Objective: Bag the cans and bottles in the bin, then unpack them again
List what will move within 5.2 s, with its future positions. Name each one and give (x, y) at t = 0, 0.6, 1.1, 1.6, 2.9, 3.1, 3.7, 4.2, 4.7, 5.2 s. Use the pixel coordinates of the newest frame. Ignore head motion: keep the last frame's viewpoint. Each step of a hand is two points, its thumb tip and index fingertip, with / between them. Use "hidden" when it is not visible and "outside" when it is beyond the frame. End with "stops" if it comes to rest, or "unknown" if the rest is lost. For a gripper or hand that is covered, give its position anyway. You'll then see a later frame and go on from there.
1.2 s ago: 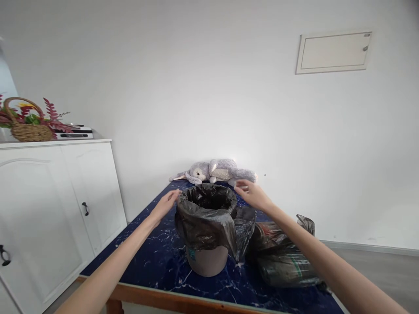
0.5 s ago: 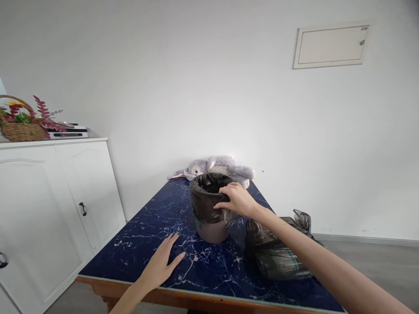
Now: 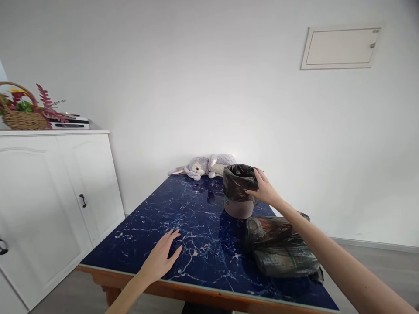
black plastic bag: (280, 247) (280, 247) (243, 238) (223, 229) (211, 229) (202, 229) (214, 236) (214, 242) (209, 238) (211, 238)
left hand: (181, 248)/(182, 235) (184, 244)/(185, 235) (183, 238)/(183, 230) (241, 250)/(245, 241) (195, 213)/(198, 206) (188, 201)/(186, 194) (188, 202)/(186, 202) (191, 232)/(192, 230) (187, 229)/(186, 215) (184, 237)/(193, 231)
right hand: (247, 188)/(254, 168) (330, 242)/(320, 212) (281, 260)/(269, 233) (253, 250)/(249, 246) (212, 218)/(210, 218) (207, 226)/(215, 228) (222, 218)/(235, 232) (228, 225)/(227, 238) (221, 228)/(221, 240) (240, 235)/(237, 239)

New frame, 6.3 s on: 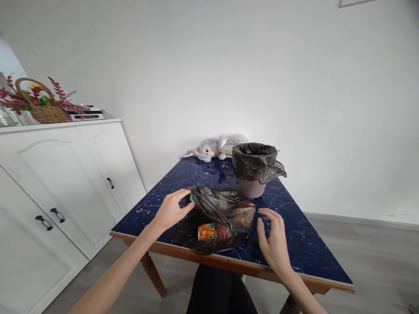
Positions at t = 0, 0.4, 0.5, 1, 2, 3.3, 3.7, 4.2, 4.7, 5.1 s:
clear bottle with teal cap: (196, 202) (156, 187) (151, 187) (156, 187) (162, 183) stops
clear bottle with teal cap: hidden hidden hidden hidden hidden (149, 200) (148, 195) (159, 189) stops
left hand: (194, 200)/(195, 194) (144, 170)/(142, 165) (144, 167)/(140, 165) (159, 176)/(149, 171) unknown
right hand: (256, 221)/(255, 213) (244, 222)/(245, 209) (248, 219)/(251, 208) (250, 219)/(255, 209) (250, 218)/(253, 210) (251, 222)/(252, 215) stops

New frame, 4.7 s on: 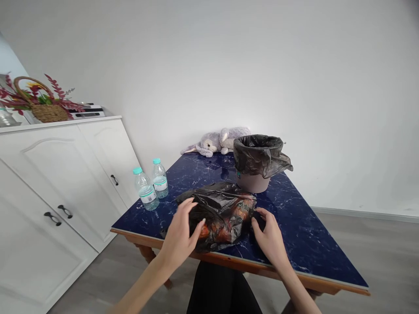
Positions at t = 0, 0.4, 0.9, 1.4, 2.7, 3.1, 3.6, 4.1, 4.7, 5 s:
black plastic bag: (217, 215) (217, 213) (212, 218) (210, 217) (223, 208) (221, 206) (210, 224) (212, 226) (211, 228) (213, 229)
orange soda can: (207, 232) (207, 228) (162, 224) (149, 213) (156, 208) stops
orange soda can: (242, 212) (242, 212) (242, 212) (242, 212) (242, 212) (239, 210) hidden hidden (167, 193) (167, 193)
left hand: (200, 221)/(199, 206) (205, 232)/(204, 217) (174, 227)/(160, 205) (155, 207)/(141, 198) (232, 218)/(232, 193) (245, 228)/(247, 207) unknown
right hand: (254, 216)/(256, 209) (254, 216)/(256, 208) (255, 216)/(256, 208) (254, 216)/(256, 208) (255, 213)/(255, 206) (255, 213)/(252, 207) (252, 222)/(245, 218) (263, 215)/(261, 213) (259, 217)/(257, 216) (264, 220)/(259, 220)

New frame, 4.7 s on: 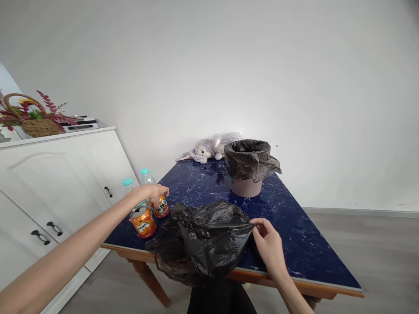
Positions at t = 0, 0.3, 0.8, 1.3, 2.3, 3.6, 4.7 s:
black plastic bag: (204, 239) (205, 241) (215, 247) (227, 234) (232, 235) (228, 230) (249, 235)
left hand: (156, 209)/(167, 196) (182, 209)/(188, 201) (198, 255)/(196, 247) (196, 225)/(200, 211) (184, 240)/(195, 238) (201, 234)/(206, 217) (221, 265)/(234, 257)
right hand: (252, 224)/(251, 223) (256, 228)/(252, 228) (243, 234)/(244, 220) (278, 216)/(284, 201) (281, 256)/(272, 252) (248, 236)/(248, 218) (278, 231)/(257, 227)

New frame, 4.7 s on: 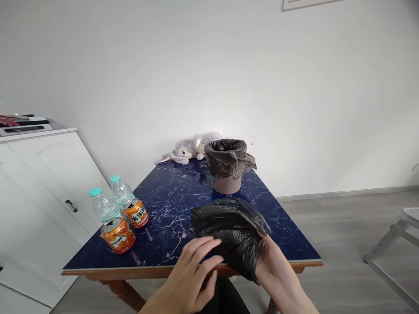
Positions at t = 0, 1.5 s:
black plastic bag: (232, 233) (254, 227)
left hand: (207, 269)/(219, 258) (232, 223)/(231, 228)
right hand: (257, 225)/(239, 225) (277, 229)/(275, 219)

